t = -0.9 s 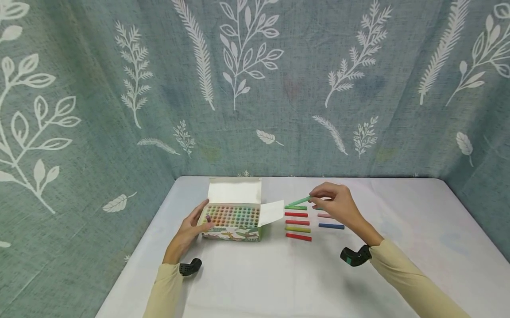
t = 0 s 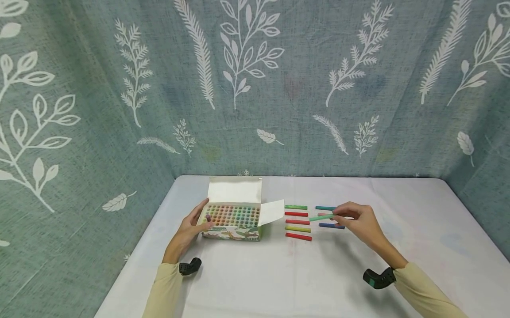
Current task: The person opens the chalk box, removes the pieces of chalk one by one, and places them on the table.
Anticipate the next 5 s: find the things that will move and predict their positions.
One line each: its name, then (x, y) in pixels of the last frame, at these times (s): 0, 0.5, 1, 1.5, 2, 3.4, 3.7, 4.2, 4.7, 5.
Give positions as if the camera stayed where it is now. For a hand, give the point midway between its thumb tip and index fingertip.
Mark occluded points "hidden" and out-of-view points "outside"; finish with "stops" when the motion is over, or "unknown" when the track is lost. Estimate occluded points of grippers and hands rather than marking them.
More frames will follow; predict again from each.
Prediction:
light green chalk stick: (321, 217) (328, 226) (331, 232) stops
right hand: (322, 215) (329, 224) (333, 231) (332, 230) (313, 218) (248, 207) (239, 207) (224, 207) (212, 210) (205, 214)

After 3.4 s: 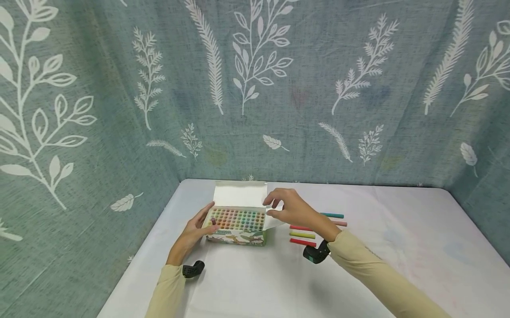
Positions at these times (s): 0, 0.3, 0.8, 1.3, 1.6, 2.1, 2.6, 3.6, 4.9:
purple chalk stick: (214, 222) (214, 222) (214, 222) (214, 222) (214, 222) (214, 222) (213, 220) (229, 204) (288, 216)
right hand: (256, 210) (247, 209) (231, 209) (219, 212) (212, 216) (201, 222) (204, 223) (222, 199) (289, 211)

